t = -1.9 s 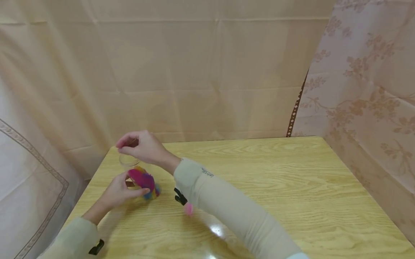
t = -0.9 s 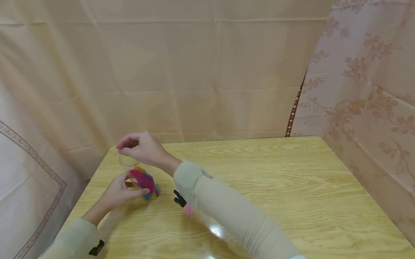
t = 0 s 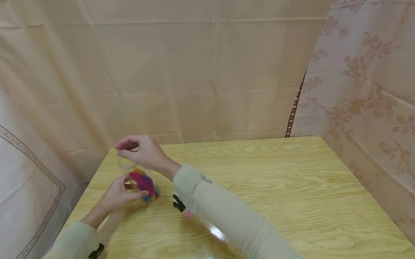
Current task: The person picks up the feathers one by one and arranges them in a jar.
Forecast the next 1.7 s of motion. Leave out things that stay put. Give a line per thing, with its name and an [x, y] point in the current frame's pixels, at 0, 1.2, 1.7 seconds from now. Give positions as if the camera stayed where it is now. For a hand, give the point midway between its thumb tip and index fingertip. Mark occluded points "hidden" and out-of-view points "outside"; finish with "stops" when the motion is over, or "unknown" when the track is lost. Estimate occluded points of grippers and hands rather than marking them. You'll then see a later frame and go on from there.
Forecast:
right hand: [117, 152] [122, 145] [155, 146]

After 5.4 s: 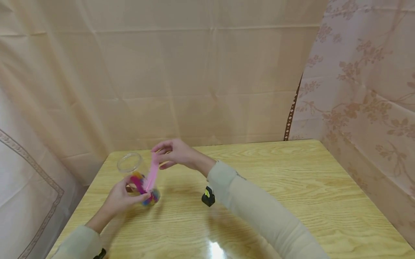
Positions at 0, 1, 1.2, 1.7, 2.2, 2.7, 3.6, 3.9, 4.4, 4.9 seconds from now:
light pink feather: [153, 173] [148, 169] [147, 166] [143, 164] [143, 162] [143, 160] [132, 147] [130, 154] [128, 157] [131, 168]
right hand: [154, 157] [145, 153] [144, 150] [140, 149] [140, 146] [139, 145] [126, 131] [120, 139] [119, 144] [121, 154]

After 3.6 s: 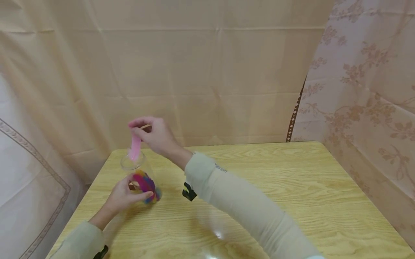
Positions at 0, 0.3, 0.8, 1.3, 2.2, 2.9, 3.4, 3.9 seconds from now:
light pink feather: [136, 145] [133, 152] [132, 155] [134, 166] [137, 168] [138, 167] [149, 195] [149, 195]
right hand: [130, 128] [125, 137] [123, 142] [125, 152] stops

